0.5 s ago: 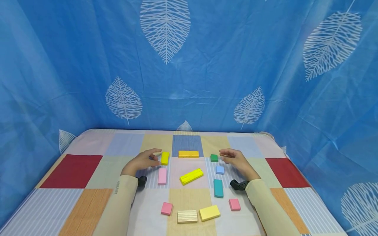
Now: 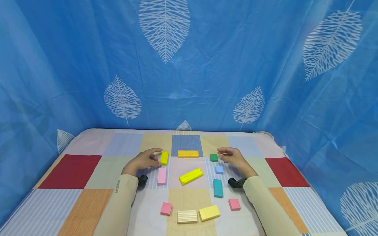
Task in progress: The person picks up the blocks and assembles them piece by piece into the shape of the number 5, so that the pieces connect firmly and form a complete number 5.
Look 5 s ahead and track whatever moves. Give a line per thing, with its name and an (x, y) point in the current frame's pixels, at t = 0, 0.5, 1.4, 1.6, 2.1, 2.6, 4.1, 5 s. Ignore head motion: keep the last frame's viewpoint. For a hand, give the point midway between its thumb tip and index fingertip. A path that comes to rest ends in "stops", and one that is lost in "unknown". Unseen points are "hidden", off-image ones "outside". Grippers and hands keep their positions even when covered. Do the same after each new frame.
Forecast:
right hand: (220, 154) (217, 153) (208, 150) (206, 150) (202, 152) (198, 153) (199, 156) (199, 157)

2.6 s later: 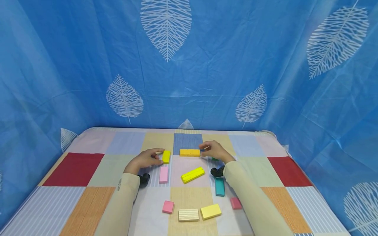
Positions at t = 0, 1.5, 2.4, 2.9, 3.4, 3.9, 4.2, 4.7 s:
short bright yellow block: (167, 156) (167, 156) (166, 156) (168, 157) (171, 158) (174, 158) stops
left hand: (164, 157) (163, 157) (163, 157) (165, 157) (168, 158) (171, 159) stops

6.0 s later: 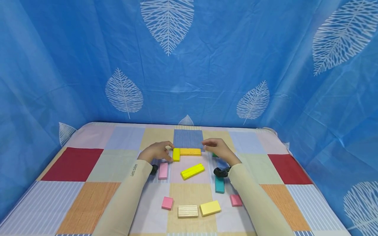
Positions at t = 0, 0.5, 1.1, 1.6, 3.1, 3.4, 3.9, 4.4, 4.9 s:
small green block: (215, 155) (215, 155) (215, 155) (216, 153) (206, 153) stops
right hand: (204, 145) (217, 144) (221, 152) (219, 154) (210, 153) (209, 153) (207, 153) (208, 152) (209, 150)

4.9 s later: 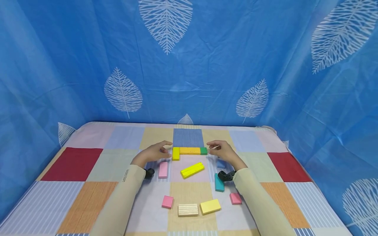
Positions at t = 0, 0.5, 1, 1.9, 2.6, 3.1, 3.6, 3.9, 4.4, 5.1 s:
light pink rectangular block: (163, 170) (163, 170) (163, 170) (163, 170) (169, 169) (173, 168) stops
left hand: (172, 151) (170, 154) (163, 163) (160, 173) (166, 172) (170, 170) stops
right hand: (209, 149) (207, 152) (203, 161) (202, 167) stops

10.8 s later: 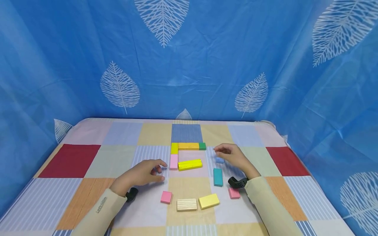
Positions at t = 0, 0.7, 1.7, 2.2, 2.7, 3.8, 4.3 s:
small light blue block: (219, 160) (220, 158) (218, 158) (214, 161) (210, 163) (206, 165) (206, 165)
left hand: (167, 176) (168, 193) (164, 199) stops
right hand: (216, 152) (224, 158) (223, 160) (218, 162) (214, 164) (211, 167) (210, 167)

